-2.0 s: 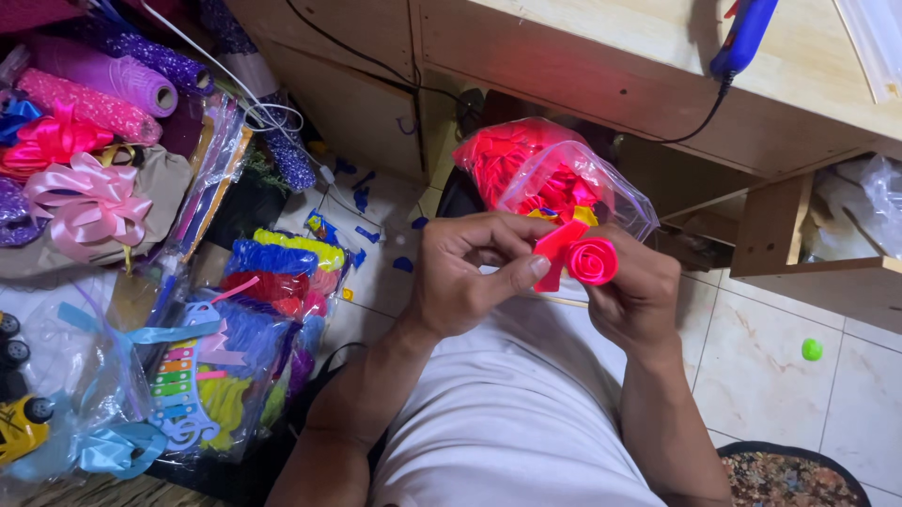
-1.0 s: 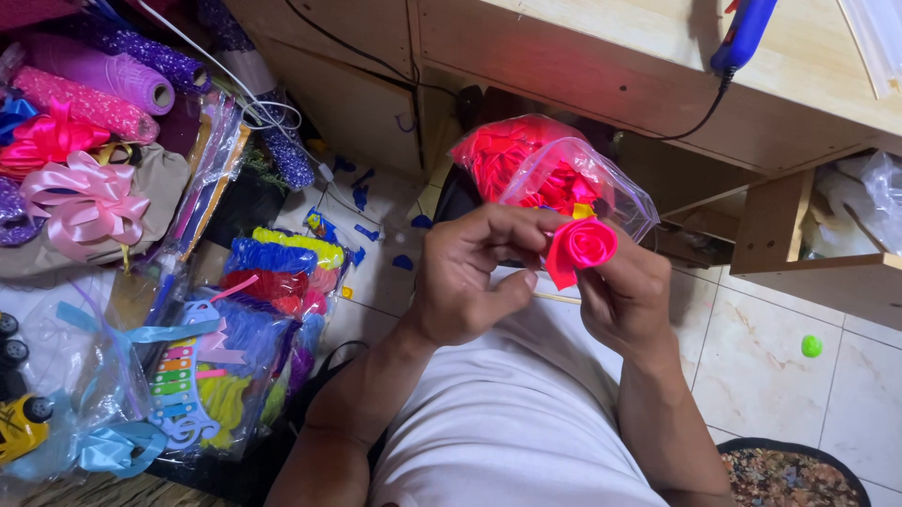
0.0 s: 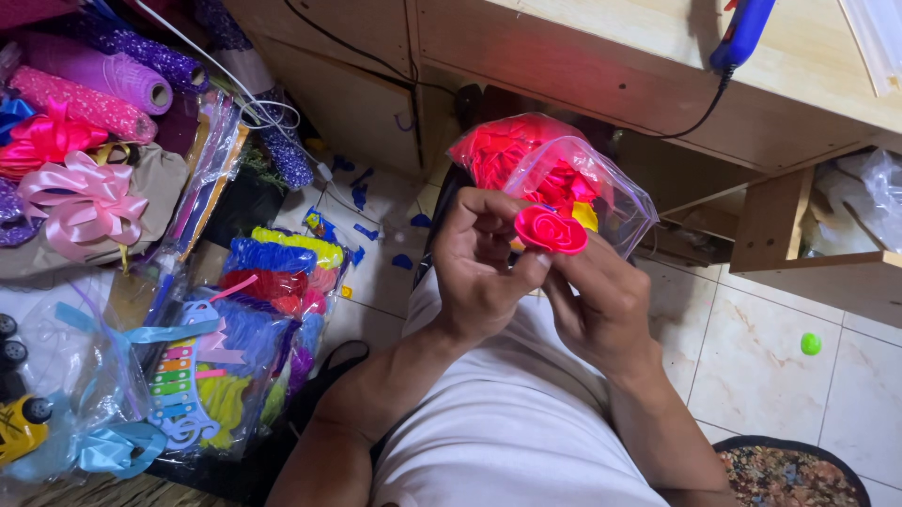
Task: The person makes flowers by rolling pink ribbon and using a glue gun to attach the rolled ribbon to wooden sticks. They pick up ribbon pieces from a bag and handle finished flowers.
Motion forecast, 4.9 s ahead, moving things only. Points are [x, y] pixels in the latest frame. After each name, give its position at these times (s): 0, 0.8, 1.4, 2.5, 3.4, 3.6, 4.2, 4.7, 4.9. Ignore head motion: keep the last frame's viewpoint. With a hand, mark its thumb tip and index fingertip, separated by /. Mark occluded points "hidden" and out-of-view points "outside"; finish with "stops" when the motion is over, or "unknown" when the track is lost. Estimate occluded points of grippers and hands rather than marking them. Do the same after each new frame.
pink ribbon rose on a stick: [551, 231] [582, 248] [554, 228] [535, 288] [477, 254] [481, 252] [512, 272] [514, 261] [495, 245]
pink ribbon petal: hidden hidden hidden hidden hidden hidden [597, 218] [550, 228] [552, 218]
left hand: [551, 250]/[514, 218] [581, 271]/[544, 229] [552, 255]/[517, 210] [594, 310]/[589, 289] [543, 258]/[529, 264] [544, 257]/[531, 260] [563, 264]/[560, 247] [575, 275]/[541, 245] [543, 240]/[524, 233]
right hand: [534, 261]/[533, 254] [590, 255]/[587, 246] [579, 256]/[588, 222] [549, 299]/[535, 292] [555, 193]/[556, 188] [570, 201]/[570, 195] [609, 207]/[625, 208] [570, 245]/[558, 242] [567, 235]/[573, 225]

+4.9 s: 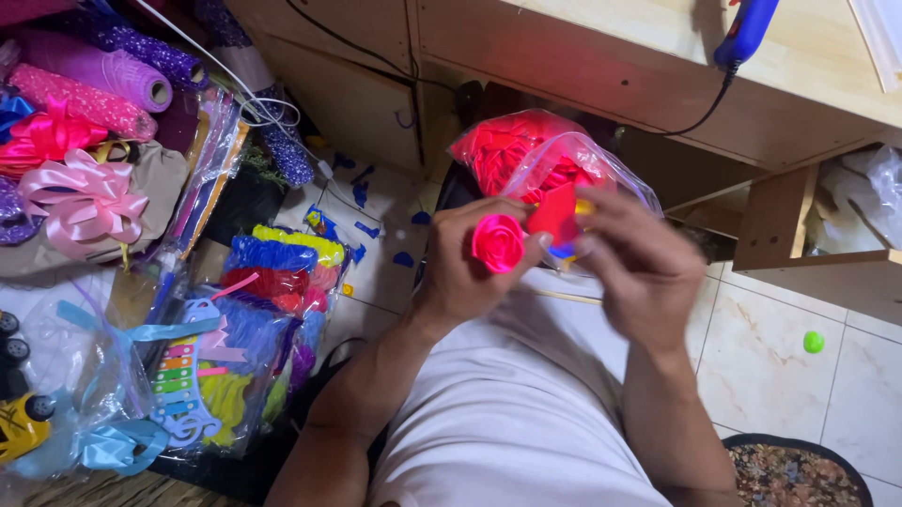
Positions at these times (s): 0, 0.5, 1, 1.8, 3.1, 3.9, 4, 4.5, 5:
pink ribbon rose on a stick: [498, 242] [491, 237] [442, 205] [448, 211] [489, 244] [535, 236] [537, 219] [686, 242] [610, 252]
blue glue gun: [747, 28] [773, 10] [732, 185] [642, 246] [815, 4] [751, 26] stops
pink ribbon petal: [555, 215] [550, 223] [516, 203] [525, 198] [562, 232] [556, 228] [555, 227] [552, 225] [536, 205]
left hand: [546, 238]/[527, 230] [539, 228]/[532, 221] [497, 197]/[499, 183] [508, 198]/[501, 194] [545, 239]/[539, 228] [546, 258]/[528, 218] [551, 243]/[537, 234] [544, 225]/[537, 223] [519, 206]/[509, 199]
right hand: [571, 232]/[577, 222] [751, 24]/[735, 31] [700, 229]/[751, 195] [629, 266]/[634, 260] outside/[801, 3] [537, 261]/[552, 192] [542, 267]/[603, 146] [582, 252]/[602, 231] [572, 261]/[583, 250]

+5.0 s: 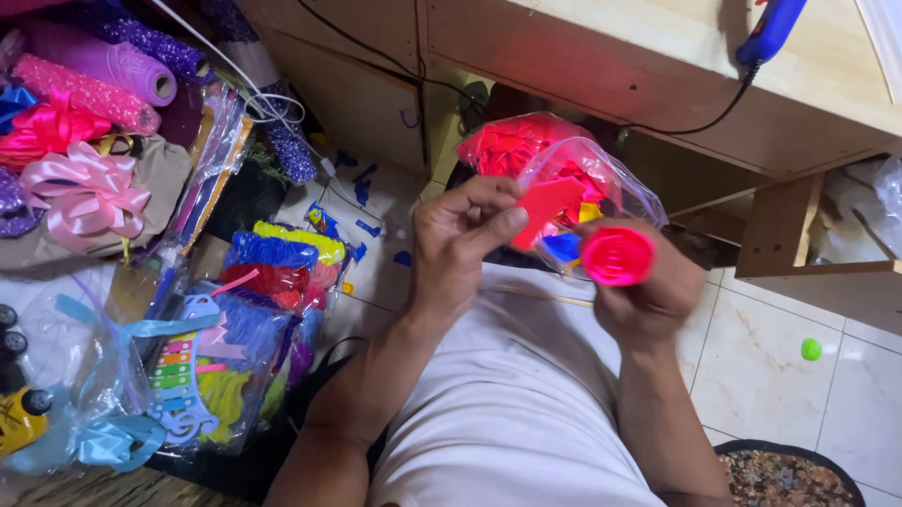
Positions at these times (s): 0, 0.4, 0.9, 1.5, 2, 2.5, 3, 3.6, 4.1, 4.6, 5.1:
pink ribbon rose on a stick: [617, 256] [589, 249] [589, 234] [555, 229] [541, 226] [565, 245] [545, 237] [526, 298] [443, 260] [473, 243] [496, 242]
pink ribbon petal: [544, 208] [560, 225] [560, 255] hidden hidden hidden hidden hidden hidden hidden hidden
left hand: [527, 208]/[517, 202] [552, 245]/[541, 236] [556, 272]/[543, 240] [556, 254]/[513, 212] [534, 254]/[490, 214] [559, 271]/[514, 223] [541, 267]/[510, 207] [586, 318]/[563, 308] [517, 251]/[484, 266] [534, 242]/[510, 250] [543, 241]/[537, 238]
right hand: [579, 265]/[590, 254] [565, 251]/[571, 251] [569, 244]/[574, 247] [549, 241]/[550, 253] [564, 264]/[571, 233] [574, 257]/[576, 249] [531, 263]/[535, 251] [565, 308]/[532, 289] [567, 222]/[567, 206] [541, 202]/[549, 198] [591, 196]/[594, 182]

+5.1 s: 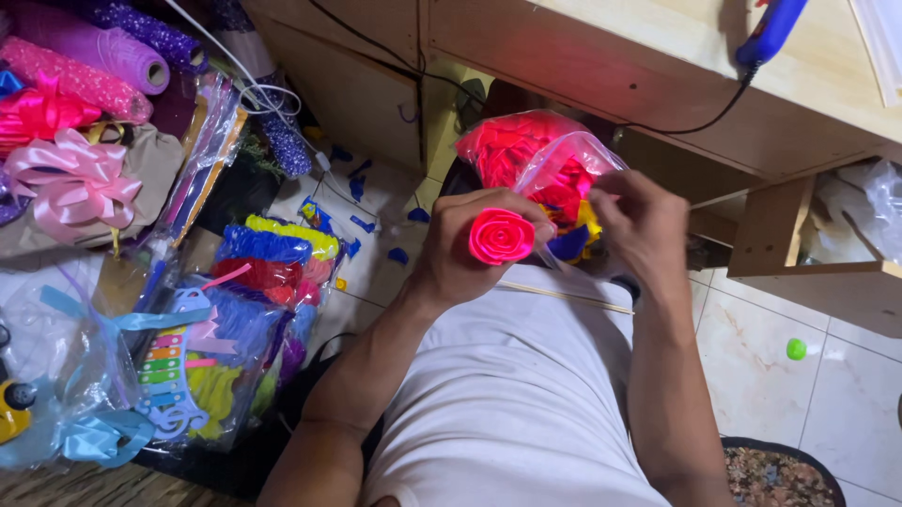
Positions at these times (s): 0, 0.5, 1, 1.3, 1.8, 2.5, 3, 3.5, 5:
pink ribbon rose on a stick: [500, 237] [503, 234] [521, 242] [506, 235] [502, 229] [478, 217] [472, 215] [472, 219] [513, 262]
blue glue gun: [772, 28] [772, 28] [772, 28] [772, 28] [772, 28] [839, 52] [678, 208] [664, 211] [809, 22]
pink ribbon petal: hidden [598, 184] [572, 215] [570, 231] [561, 210] [540, 200] [535, 192] [535, 197] [576, 249]
left hand: [547, 236]/[542, 233] [547, 237]/[545, 228] [562, 249]/[559, 226] [547, 244]/[549, 230] [545, 237]/[535, 227] [527, 217]/[513, 219] [522, 212]/[507, 218] [523, 216]/[510, 221] [554, 270]/[542, 260]
right hand: [590, 194]/[593, 180] [600, 191]/[603, 181] [559, 230]/[564, 241] [581, 234]/[599, 202] [647, 164]/[652, 158] [791, 46]/[786, 49] [667, 242]/[673, 234] [656, 244]/[656, 241] outside/[792, 18]

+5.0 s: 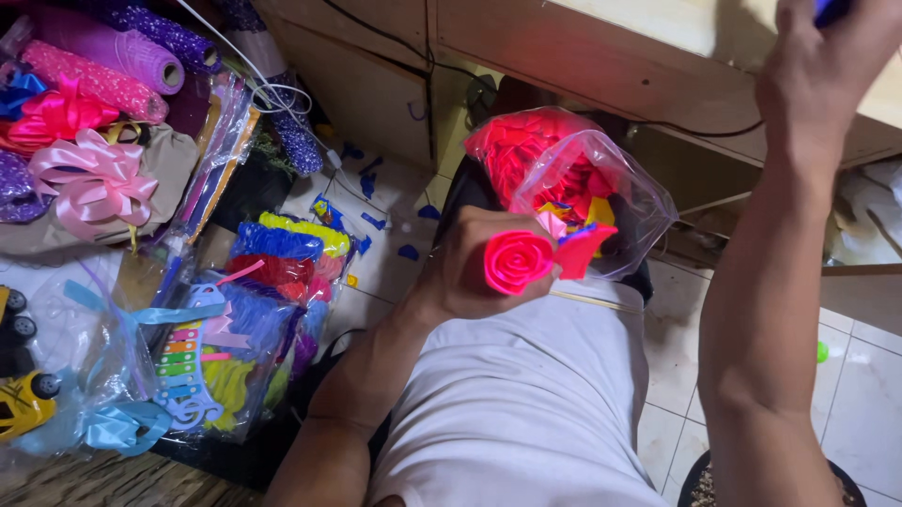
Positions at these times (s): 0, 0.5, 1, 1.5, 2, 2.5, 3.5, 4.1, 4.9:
pink ribbon rose on a stick: [517, 262] [534, 253] [576, 221] [567, 269] [561, 272] [577, 263] [609, 246] [594, 236] [577, 231]
blue glue gun: [832, 11] [778, 33] stops
pink ribbon petal: [581, 249] [585, 250] [567, 252] [561, 240] [555, 229] [549, 216] [565, 232] [559, 243] hidden
left hand: [558, 270]/[546, 260] [555, 276]/[562, 240] [557, 256]/[551, 258] [556, 291]/[524, 281] [567, 293]/[532, 281] [538, 229]/[530, 234] [549, 245]/[545, 245] [552, 260]/[547, 243] [564, 250]/[521, 198]
right hand: outside/[814, 7] [636, 229]/[687, 106] [575, 229]/[600, 189] [570, 266]/[561, 273] [571, 280]/[550, 272] unknown

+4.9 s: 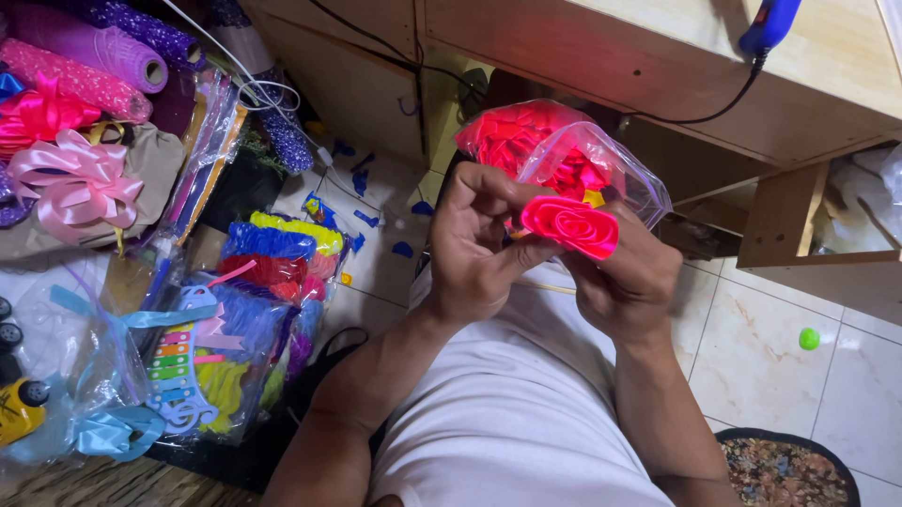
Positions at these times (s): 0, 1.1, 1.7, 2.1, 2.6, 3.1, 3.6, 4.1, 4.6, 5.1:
pink ribbon rose on a stick: [569, 227] [581, 238] [559, 255] [557, 286] [472, 251] [480, 237] [498, 238] [513, 253] [495, 236] [478, 217]
blue glue gun: [769, 25] [769, 25] [769, 25] [769, 25] [769, 25] [769, 25] [769, 25] [769, 25] [769, 25] [808, 48]
pink ribbon petal: hidden hidden hidden hidden hidden hidden [614, 188] [586, 262] [571, 226] [547, 200]
left hand: [556, 246]/[513, 195] [585, 299]/[545, 184] [564, 279]/[521, 213] [608, 348]/[610, 245] [540, 276]/[525, 257] [551, 271]/[543, 225] [560, 245]/[553, 229] [575, 265]/[565, 236] [556, 236]/[547, 222] [535, 209]/[526, 199]
right hand: [553, 237]/[557, 239] [562, 280]/[576, 258] [546, 271]/[552, 267] [570, 325]/[564, 288] [587, 199]/[590, 188] [563, 186]/[562, 177] [630, 191]/[651, 177] [623, 254]/[621, 262] outside [770, 74]/[793, 36]

